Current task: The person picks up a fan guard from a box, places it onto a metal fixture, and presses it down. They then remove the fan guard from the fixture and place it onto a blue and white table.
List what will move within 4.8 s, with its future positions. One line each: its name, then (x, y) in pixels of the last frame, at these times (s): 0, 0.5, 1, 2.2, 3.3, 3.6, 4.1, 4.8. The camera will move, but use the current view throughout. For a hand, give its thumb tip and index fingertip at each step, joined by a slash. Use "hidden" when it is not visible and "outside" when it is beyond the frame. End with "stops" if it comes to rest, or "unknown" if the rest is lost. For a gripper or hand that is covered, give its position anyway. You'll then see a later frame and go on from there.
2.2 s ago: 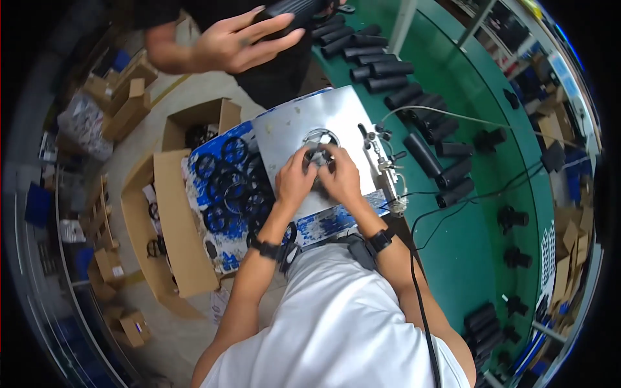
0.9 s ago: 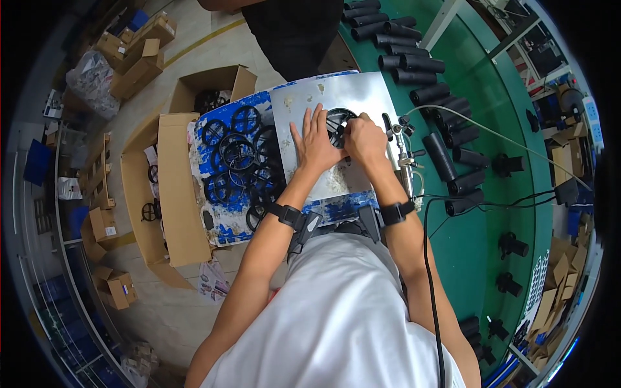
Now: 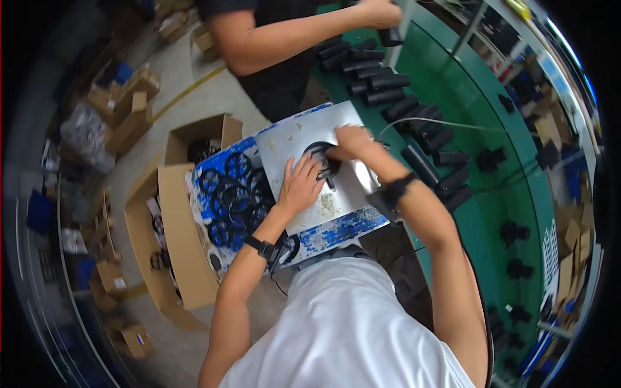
black round fan guard: hidden hidden (286, 248) (282, 248) (318, 217) (320, 211) stops
left hand: (324, 183)/(316, 159) (319, 184)/(322, 171) (317, 183)/(322, 169) (280, 259)/(274, 252) (303, 213)/(304, 207) (305, 209)/(306, 200) stops
right hand: (340, 148)/(344, 138) (319, 155)/(320, 154) (327, 153)/(333, 145) (316, 248)/(315, 245) (315, 215)/(320, 206) (318, 211)/(324, 206) (319, 205)/(322, 204) (319, 205)/(321, 203)

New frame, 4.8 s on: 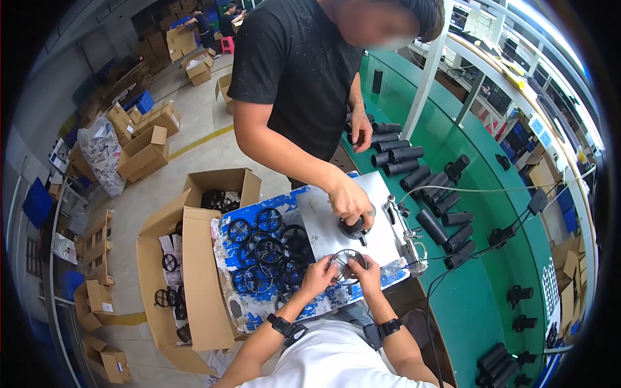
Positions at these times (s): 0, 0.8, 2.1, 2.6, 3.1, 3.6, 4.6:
black round fan guard: (347, 267) (347, 266) (351, 269) (360, 225) (356, 221) (356, 222) (352, 219)
left hand: (336, 265)/(337, 259) (336, 264)/(337, 258) (347, 273)/(342, 256) (355, 232)/(354, 214) (355, 231)/(348, 206) (362, 239)/(343, 209) (349, 238)/(351, 231)
right hand: (350, 261)/(351, 260) (351, 265)/(350, 261) (354, 269)/(356, 261) (360, 231)/(367, 223) (368, 218)/(367, 205) (434, 209)/(428, 211) (352, 207)/(353, 206)

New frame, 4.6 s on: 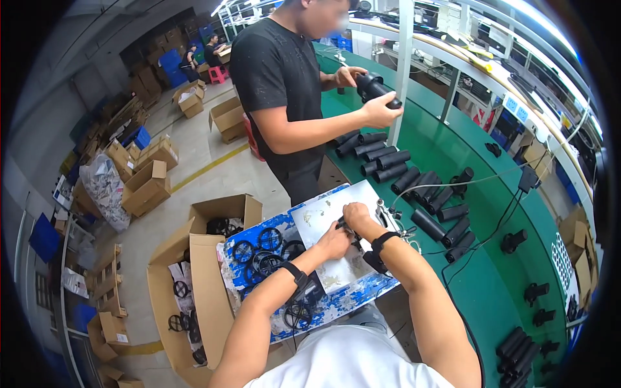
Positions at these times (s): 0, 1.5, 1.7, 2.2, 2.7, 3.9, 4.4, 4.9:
black round fan guard: (298, 315) (298, 315) (300, 314) (304, 319) (298, 324) (327, 297) (334, 289) (345, 283)
left hand: (348, 247)/(349, 240) (296, 324)/(291, 324) (299, 324)/(291, 327) (300, 327)/(291, 325) (291, 334)/(285, 328) (307, 293)/(316, 287) (324, 286)/(325, 274) (338, 283)/(336, 269)
right hand: (347, 217)/(348, 216) (337, 312)/(336, 311) (321, 309)/(323, 313) (316, 312)/(320, 319) (319, 302)/(321, 306) (345, 296)/(331, 284) (338, 288)/(336, 281) (346, 286)/(347, 279)

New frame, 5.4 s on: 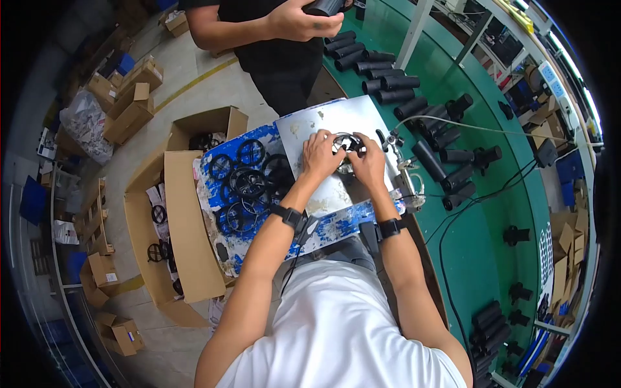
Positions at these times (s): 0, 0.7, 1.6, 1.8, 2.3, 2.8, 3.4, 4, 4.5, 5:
black round fan guard: hidden hidden hidden hidden hidden (279, 208) (282, 227) (277, 227) (278, 226) (334, 205)
left hand: (341, 153)/(337, 138) (350, 167)/(323, 136) (336, 171)/(338, 157) (332, 170)/(340, 160) (341, 174)/(338, 169) (276, 205)/(274, 195) (283, 238)/(274, 229) (274, 236)/(269, 228) (262, 236)/(265, 228) (329, 194)/(331, 186)
right hand: (351, 153)/(356, 137) (416, 145)/(413, 137) (340, 139)/(340, 137) (335, 142)/(337, 139) (339, 145)/(339, 138) (412, 141)/(411, 135) (445, 199)/(448, 202) (448, 235)/(448, 234) (420, 226)/(422, 214) (339, 204)/(334, 193)

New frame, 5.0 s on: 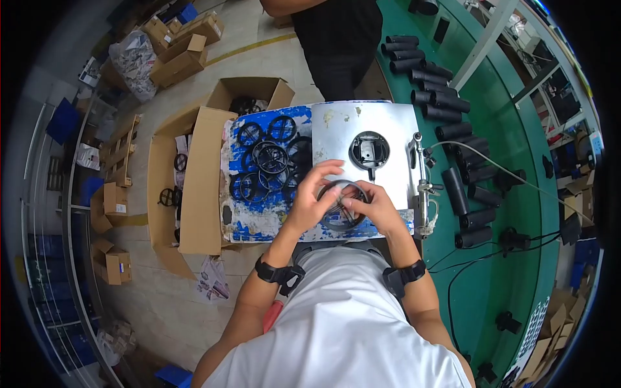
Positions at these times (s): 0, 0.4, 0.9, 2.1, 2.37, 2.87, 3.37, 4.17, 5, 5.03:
black round fan guard: (342, 205) (352, 191) (350, 197) stops
left hand: (339, 193)/(344, 185) (328, 188)/(332, 186) (332, 195)/(332, 191) (332, 187)/(332, 186) stops
right hand: (347, 205)/(346, 193) (359, 193)/(362, 190) (355, 197)/(357, 195) stops

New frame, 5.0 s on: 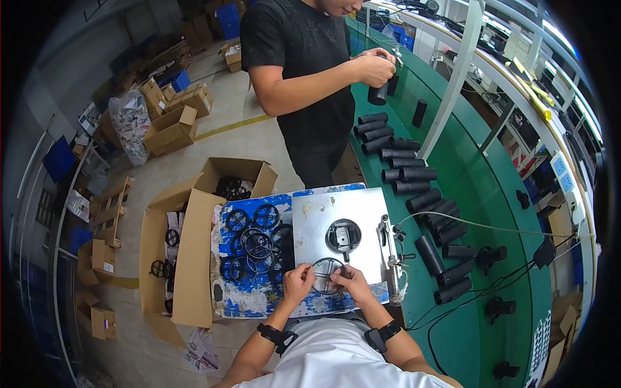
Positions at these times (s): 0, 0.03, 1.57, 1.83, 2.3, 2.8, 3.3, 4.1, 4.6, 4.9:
left hand: (312, 270)/(312, 268) (312, 270)/(312, 268) (317, 273)/(319, 272) (319, 273)/(321, 271) (319, 275)/(320, 273) (318, 275)/(320, 272) (317, 273)/(318, 272) (319, 269)/(320, 269) (321, 275)/(322, 279) (342, 279)/(347, 284)

